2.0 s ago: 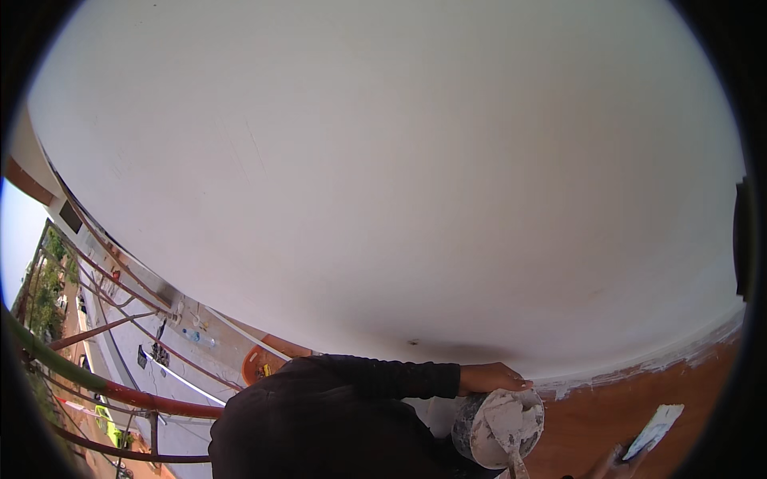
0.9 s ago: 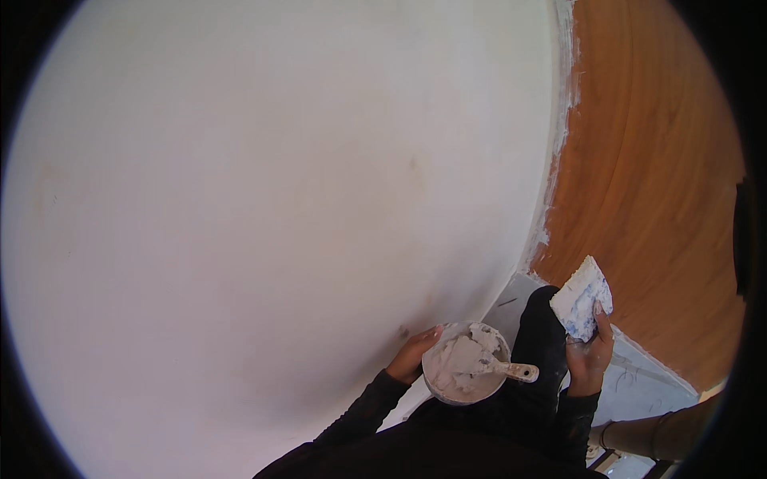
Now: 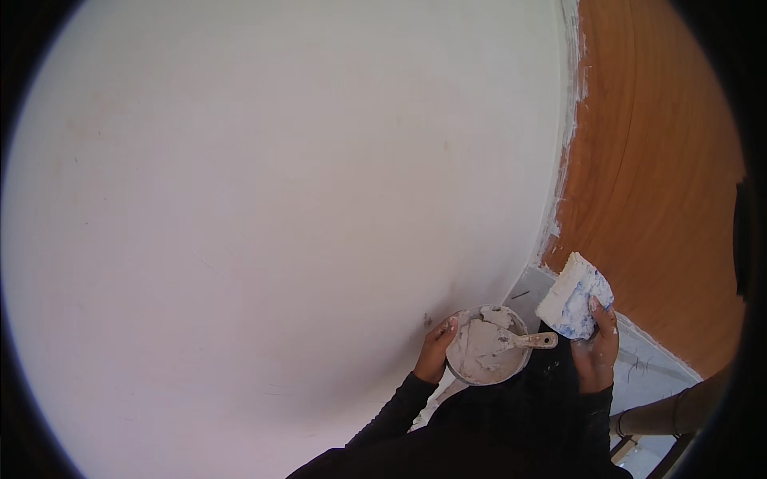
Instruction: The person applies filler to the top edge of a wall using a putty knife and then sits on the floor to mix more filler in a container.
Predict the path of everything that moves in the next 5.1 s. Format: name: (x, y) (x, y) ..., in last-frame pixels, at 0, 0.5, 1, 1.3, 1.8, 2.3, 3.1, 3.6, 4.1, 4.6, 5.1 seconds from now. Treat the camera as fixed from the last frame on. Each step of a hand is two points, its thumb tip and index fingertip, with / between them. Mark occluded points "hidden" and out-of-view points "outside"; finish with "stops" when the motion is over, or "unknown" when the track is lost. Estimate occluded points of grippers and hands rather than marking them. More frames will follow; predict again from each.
round filler container: (488, 346) (498, 344) (518, 329) (524, 323) (527, 317) (532, 315) (535, 321) (539, 322) (537, 339) (535, 332) (531, 329)
blue plastic scraper: (575, 297) (577, 306) (585, 312) (545, 329) (526, 332) (520, 348) (522, 351) (518, 353) (517, 365) (523, 361) (518, 356)
putty knife with handle: (513, 340) (511, 340) (530, 327) (549, 320) (553, 312) (552, 314) (542, 326) (537, 322) (534, 339) (556, 341) (550, 336)
left hand: (454, 321)/(468, 316) (466, 323)/(476, 316) (491, 304)/(499, 299) (494, 301)/(503, 294) (495, 297)/(505, 288) (502, 293)/(512, 283) (510, 300)/(516, 291) (518, 304)/(523, 291) (521, 314)/(530, 310) (511, 302)/(525, 298) (505, 300)/(517, 297)
right hand: (595, 303)/(590, 283) (585, 307)/(579, 299) (589, 318)/(587, 312) (547, 344)/(550, 332) (532, 350)/(536, 334) (569, 336)/(560, 320) (549, 348)/(552, 338) (536, 347)/(540, 328) (536, 364)/(539, 361) (567, 350)/(555, 349) (557, 351)/(552, 347)

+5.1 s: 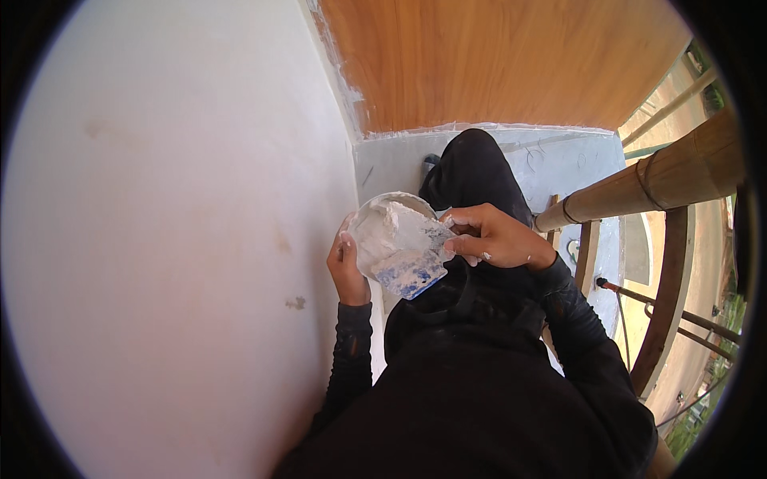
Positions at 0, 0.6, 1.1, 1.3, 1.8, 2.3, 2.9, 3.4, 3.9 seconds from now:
round filler container: (398, 236) (382, 237) (382, 238) (379, 237) (381, 238) (379, 237) (381, 237) (378, 239) (372, 239)
blue plastic scraper: (409, 273) (395, 270) (391, 272) (388, 272) (392, 271) (391, 269) (395, 269) (386, 271) (381, 274)
putty knife with handle: (429, 234) (409, 236) (408, 241) (407, 244) (411, 242) (408, 243) (409, 243) (410, 243) (394, 234)
left hand: (343, 232)/(354, 216) (331, 235)/(344, 221) (332, 234)/(345, 220) (329, 235)/(341, 221) (333, 234)/(344, 220) (334, 234)/(344, 220) (333, 233)/(345, 220) (328, 236)/(343, 224) (327, 235)/(348, 223)
right hand: (452, 243)/(441, 242) (430, 248)/(419, 237) (425, 256)/(414, 241) (426, 259)/(414, 243) (429, 258)/(420, 242) (427, 257)/(416, 240) (426, 258)/(418, 241) (423, 258)/(413, 242) (420, 259)/(409, 241)

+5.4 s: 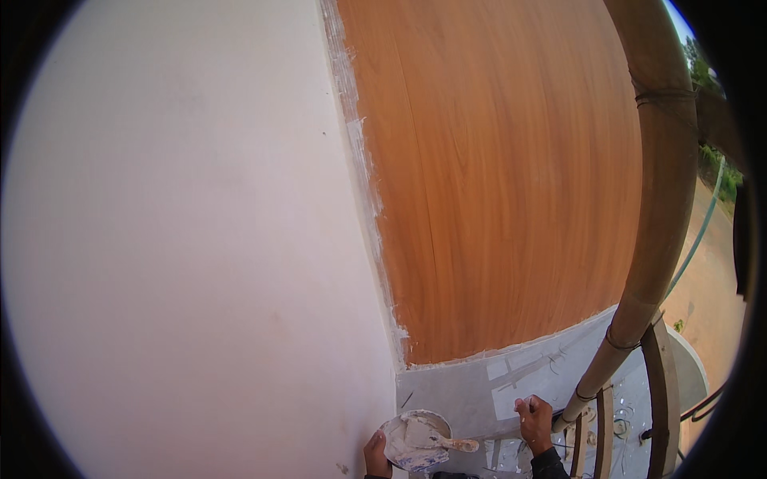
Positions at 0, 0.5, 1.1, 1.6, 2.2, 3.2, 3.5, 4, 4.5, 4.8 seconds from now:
round filler container: (417, 439) (441, 436) (453, 440) (437, 432) (472, 393) (476, 382) (475, 390) (480, 390) (502, 381) (527, 383)
blue plastic scraper: (418, 459) (439, 455) (453, 458) (440, 452) (470, 416) (474, 403) (472, 411) (472, 414) (483, 397) (505, 390)
putty knife with handle: (442, 441) (466, 441) (478, 444) (462, 436) (496, 402) (498, 390) (496, 400) (499, 404) (507, 404) (524, 405)
left hand: (380, 432)/(389, 426) (406, 429)/(414, 423) (420, 428)/(430, 423) (403, 423)/(411, 416) (445, 377)/(450, 370) (451, 364)/(456, 361) (450, 370)/(455, 366) (452, 367)/(464, 367) (494, 346)/(505, 355) (534, 343)/(541, 359)
right hand: (519, 402)/(522, 412) (563, 445)/(556, 454) (571, 456)/(564, 456) (573, 436)/(568, 457) (590, 434)/(581, 453) (595, 409)/(582, 423) (587, 418)/(579, 435) (577, 433)/(567, 442) (561, 464)/(544, 475) outside

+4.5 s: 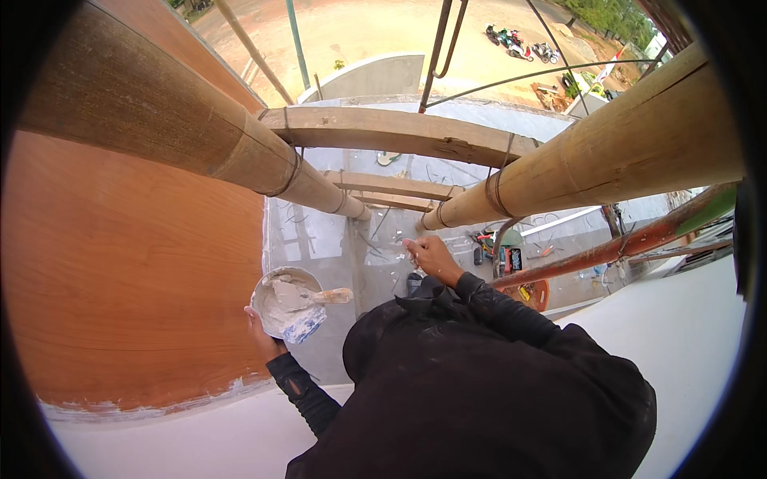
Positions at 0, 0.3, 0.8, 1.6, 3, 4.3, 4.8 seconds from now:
round filler container: (288, 302) (295, 273) (311, 288) (307, 289) (261, 328) (181, 349) (116, 298)
blue plastic scraper: (303, 325) (299, 300) (311, 311) (330, 312) (290, 335) (208, 367) (136, 328)
putty knife with handle: (315, 297) (321, 278) (335, 290) (322, 284) (258, 317) (158, 278) (118, 193)
left hand: (245, 309)/(259, 293) (251, 263)/(273, 252) (267, 272)/(290, 262) (273, 300)/(265, 285) (238, 350)/(234, 340) (135, 361)/(155, 351) (69, 287)/(93, 297)
right hand: (406, 242)/(412, 258) (439, 259)/(432, 262) (441, 273)/(437, 275) (357, 293)/(334, 280) (266, 308)/(278, 313) (174, 281)/(174, 278) (126, 194)/(128, 197)

